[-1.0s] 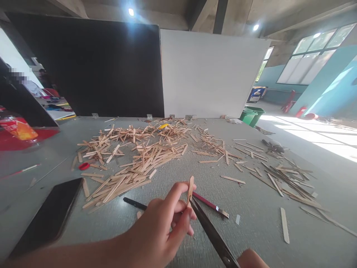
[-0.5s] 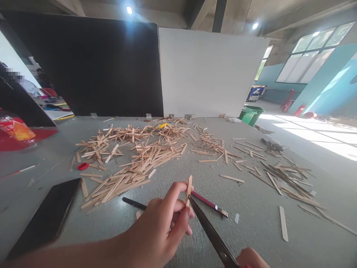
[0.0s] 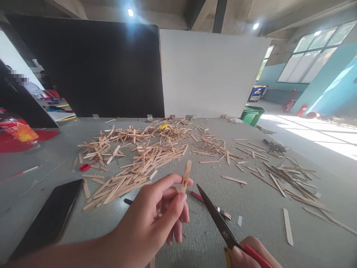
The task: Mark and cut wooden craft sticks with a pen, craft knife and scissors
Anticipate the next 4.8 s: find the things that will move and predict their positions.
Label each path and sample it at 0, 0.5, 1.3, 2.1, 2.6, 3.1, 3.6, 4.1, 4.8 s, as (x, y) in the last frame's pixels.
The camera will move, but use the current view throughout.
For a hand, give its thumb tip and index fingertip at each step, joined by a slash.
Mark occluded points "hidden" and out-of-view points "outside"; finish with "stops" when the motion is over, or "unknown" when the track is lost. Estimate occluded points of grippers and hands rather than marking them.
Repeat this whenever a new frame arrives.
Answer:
wooden craft stick: (185, 182) (183, 188) (179, 206) (185, 191) (180, 207) (191, 185) (181, 184) (186, 189) (187, 190)
red craft knife: (211, 205) (211, 205) (211, 205) (214, 207) (198, 201) (208, 191) (214, 191) (216, 204) (215, 207)
left hand: (192, 192)/(193, 188) (184, 185)/(182, 190) (173, 180)/(178, 207) (187, 177)/(178, 183) (188, 190)/(182, 185) (194, 189)/(191, 185) (188, 185)/(186, 193) (191, 194)/(191, 197) (192, 196)/(192, 197)

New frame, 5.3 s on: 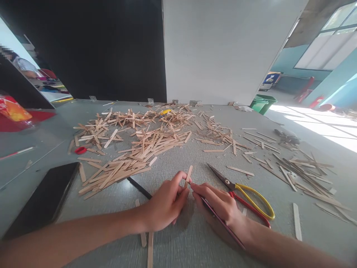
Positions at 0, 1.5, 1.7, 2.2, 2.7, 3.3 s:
wooden craft stick: (187, 181) (187, 182) (188, 180) (187, 179) (187, 179) (178, 165)
red craft knife: (219, 217) (224, 220) (224, 215) (216, 223) (222, 221) (218, 249)
left hand: (194, 188)/(191, 190) (195, 190)/(191, 191) (194, 188)/(192, 188) (194, 187)/(191, 188) (194, 186)/(192, 186) (184, 171)/(183, 171)
right hand: (199, 198)/(186, 192) (195, 196)/(192, 204) (196, 194)/(190, 195) (195, 201)/(188, 203) (197, 198)/(190, 199) (193, 207)/(186, 205)

